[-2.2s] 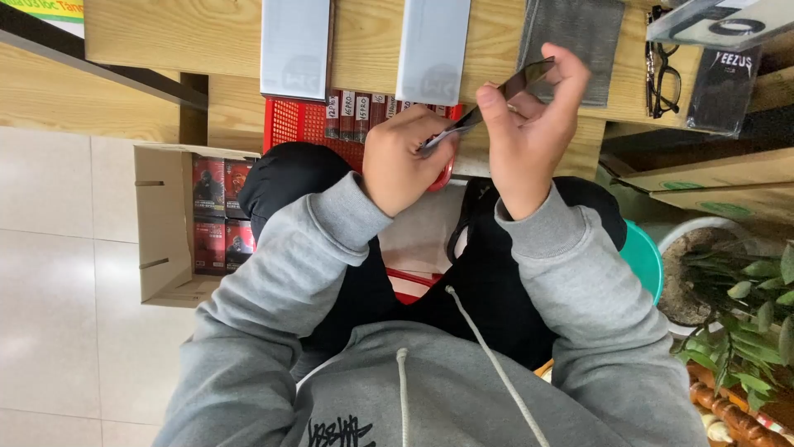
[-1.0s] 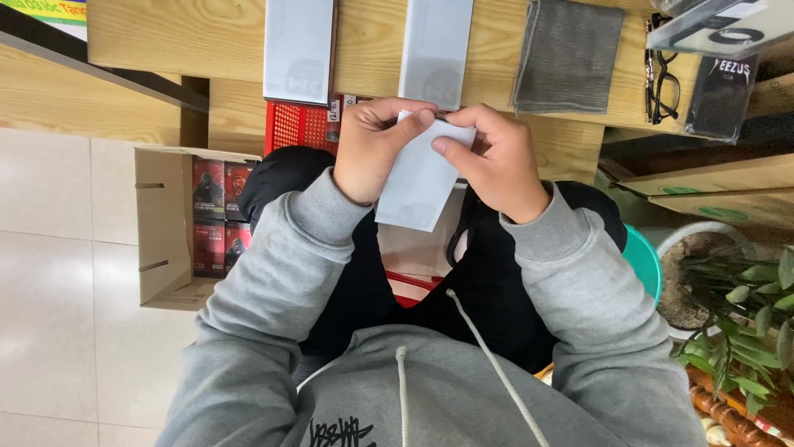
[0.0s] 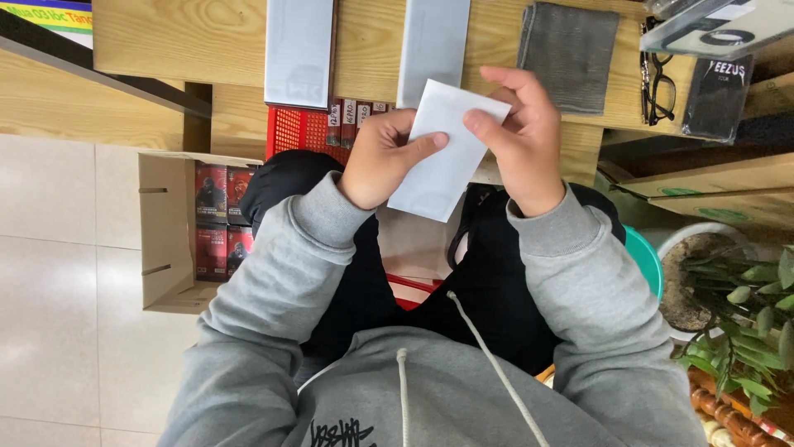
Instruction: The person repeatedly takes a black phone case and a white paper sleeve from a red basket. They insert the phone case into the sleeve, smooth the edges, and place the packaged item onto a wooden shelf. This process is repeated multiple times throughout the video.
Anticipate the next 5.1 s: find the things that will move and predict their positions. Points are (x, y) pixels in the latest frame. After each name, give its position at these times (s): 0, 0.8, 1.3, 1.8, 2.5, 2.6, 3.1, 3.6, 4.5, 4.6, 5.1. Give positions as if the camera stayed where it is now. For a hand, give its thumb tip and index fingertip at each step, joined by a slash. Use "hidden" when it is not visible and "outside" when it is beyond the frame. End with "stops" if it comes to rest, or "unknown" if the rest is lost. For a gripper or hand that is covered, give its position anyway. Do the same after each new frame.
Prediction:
white paper sleeve: (447, 150) (395, 140) (436, 176) (440, 155) (400, 87) (365, 71) (292, 29) (300, 32) (295, 43) stops
white paper sleeve: (434, 47) (434, 47) (434, 47) (434, 47) (434, 47) (434, 47) (432, 51) (434, 53) (381, 148) (394, 148) (429, 127)
left hand: (445, 135)/(450, 130) (346, 69)/(358, 95) (425, 115)/(421, 128) (455, 134)/(446, 141) (403, 106)/(350, 30) (367, 87)/(322, 17) (292, 64)/(287, 25) (336, 66)/(294, 22) (352, 78)/(430, 76) (349, 62)/(444, 69) (368, 69)/(479, 97)
right hand: (468, 114)/(482, 75) (389, 216)/(393, 226) (460, 116)/(453, 147) (506, 81)/(486, 100) (415, 130)/(419, 157) (411, 135)/(407, 160) (404, 79)/(455, 22) (410, 85)/(463, 21) (410, 169)/(409, 172) (402, 177)/(405, 194) (406, 181)/(417, 200)

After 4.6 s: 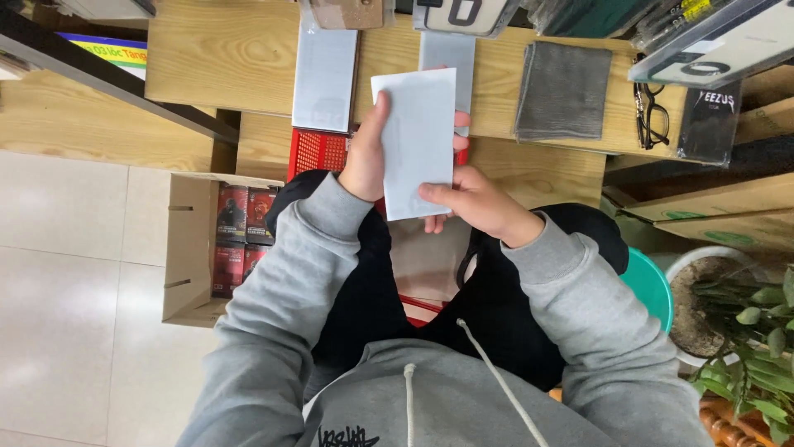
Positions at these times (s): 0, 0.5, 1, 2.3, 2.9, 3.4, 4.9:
white paper sleeve: (417, 144) (444, 128) (434, 130) (445, 152) (483, 201) (479, 202) (452, 247)
black phone screen protector: hidden (447, 72) (441, 61) (449, 71) (513, 133) (503, 136) (476, 179)
left hand: (375, 85)/(455, 93) (392, 91)/(485, 115) (401, 97)/(481, 132) (426, 122)/(480, 125) (470, 188)/(519, 199) (468, 175)/(518, 203) (449, 152)/(514, 182)
right hand: (416, 188)/(419, 204) (420, 192)/(430, 209) (422, 194)/(426, 192) (516, 122)/(480, 88) (561, 123)/(494, 98) (543, 129)/(483, 103) (544, 103)/(477, 104)

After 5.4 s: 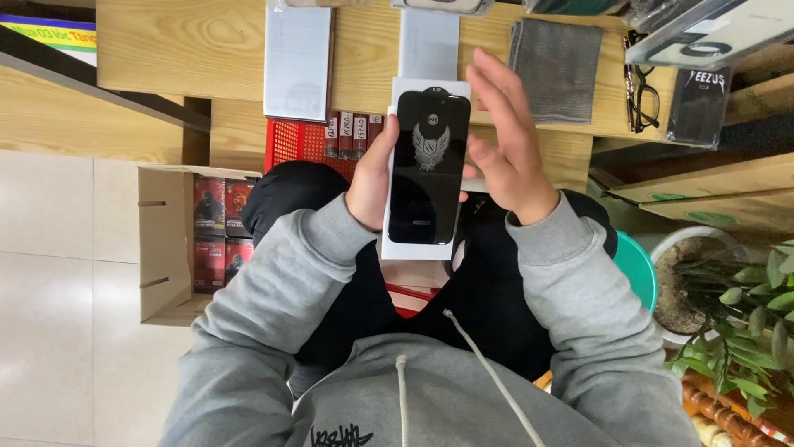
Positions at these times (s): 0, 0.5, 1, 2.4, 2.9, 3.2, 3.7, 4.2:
white paper sleeve: (423, 174) (387, 140) (396, 150) (407, 170) (403, 162) (385, 146) (418, 185) (414, 172)
black phone screen protector: (428, 166) (389, 131) (398, 143) (410, 166) (405, 153) (388, 130) (422, 183) (419, 168)
left hand: (392, 117)/(463, 124) (345, 83)/(417, 82) (360, 93)/(424, 86) (386, 114)/(433, 110) (373, 103)/(437, 105) (340, 92)/(418, 95) (412, 133)/(448, 113) (396, 132)/(440, 116)
right hand: (473, 137)/(468, 71) (399, 229)/(369, 169) (404, 217)/(375, 162) (425, 197)/(395, 132) (416, 218)/(400, 143) (373, 247)/(347, 198) (431, 183)/(424, 111) (446, 157)/(457, 81)

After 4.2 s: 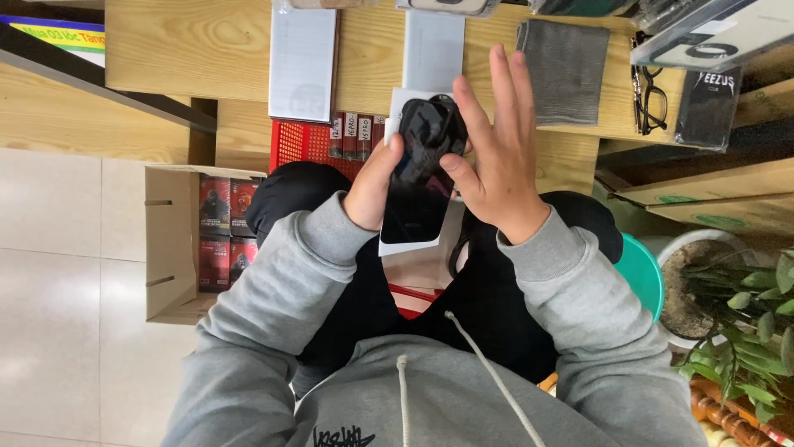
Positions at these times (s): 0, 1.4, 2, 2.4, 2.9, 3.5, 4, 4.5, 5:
white paper sleeve: (417, 174) (344, 117) (355, 133) (359, 136) (359, 139) (368, 147) (371, 155) (402, 165) (414, 141)
black phone screen protector: (422, 170) (333, 107) (357, 120) (347, 121) (346, 121) (373, 132) (388, 137) (429, 175) (432, 156)
left hand: (399, 134)/(443, 118) (272, 77)/(344, 45) (302, 83)/(322, 44) (281, 83)/(326, 49) (280, 82)/(333, 59) (318, 85)/(351, 62) (365, 99)/(378, 70) (426, 179)/(435, 97) (456, 178)/(431, 86)
right hand: (448, 159)/(460, 83) (435, 233)/(393, 184) (417, 250)/(378, 197) (433, 235)/(395, 179) (437, 235)/(404, 174) (429, 258)/(388, 208) (424, 264)/(383, 216) (446, 203)/(414, 147) (433, 162)/(448, 94)

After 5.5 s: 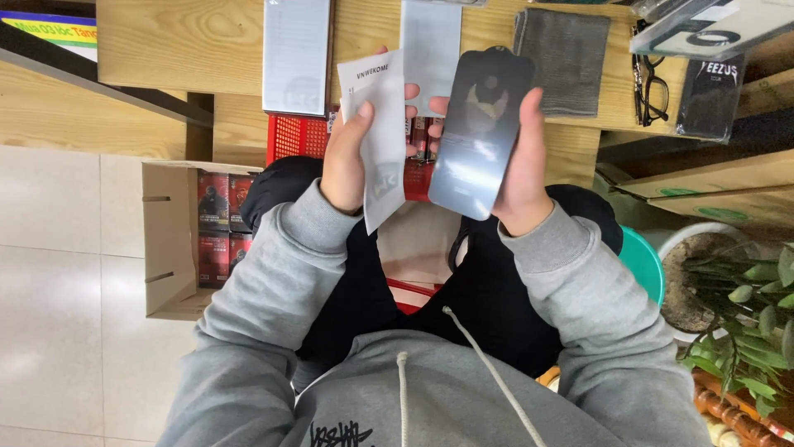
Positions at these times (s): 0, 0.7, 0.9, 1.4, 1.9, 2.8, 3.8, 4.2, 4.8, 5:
white paper sleeve: (377, 137) (398, 141) (403, 144) (405, 150) (405, 153) (438, 100) (427, 78) (419, 86) (446, 86) (453, 90)
black phone screen protector: (481, 133) (491, 139) (492, 140) (487, 138) (488, 144) (529, 52) (551, 61) (556, 53) stops
left hand: (368, 104)/(382, 60) (382, 105)/(405, 116) (389, 108)/(404, 128) (405, 115)/(416, 108) (422, 110)/(424, 118) (450, 64)/(453, 75) (425, 63)/(412, 74) (435, 78)/(439, 71) (428, 84)/(446, 72) (438, 92)/(453, 79)
right hand: (537, 89)/(456, 85) (553, 114)/(449, 104) (551, 113)/(449, 109) (546, 98)/(447, 96) (555, 107)/(443, 120) outside/(490, 11) (594, 72)/outside (631, 40)/outside (620, 22)/outside (602, 29)/outside

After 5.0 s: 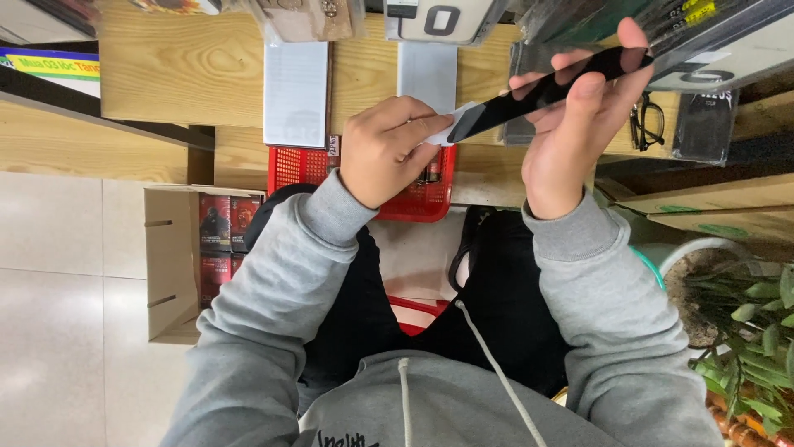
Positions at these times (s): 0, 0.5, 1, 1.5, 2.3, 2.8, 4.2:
white paper sleeve: (450, 127) (451, 127) (439, 133) (419, 161) (438, 156) (410, 139) (430, 161)
black phone screen protector: (548, 91) (552, 82) (505, 90) (444, 95) hidden hidden hidden
left hand: (436, 128)/(450, 118) (443, 130)/(453, 118) (455, 131)/(456, 122) (433, 104)/(440, 117) (453, 142)/(453, 120) (403, 81)/(407, 89) (433, 115)/(437, 124)
right hand: (594, 78)/(620, 28) (595, 70)/(622, 26) (526, 94)/(559, 30) (437, 130)/(452, 79) (460, 111)/(462, 87) (423, 146)/(417, 118) (465, 91)/(479, 130)

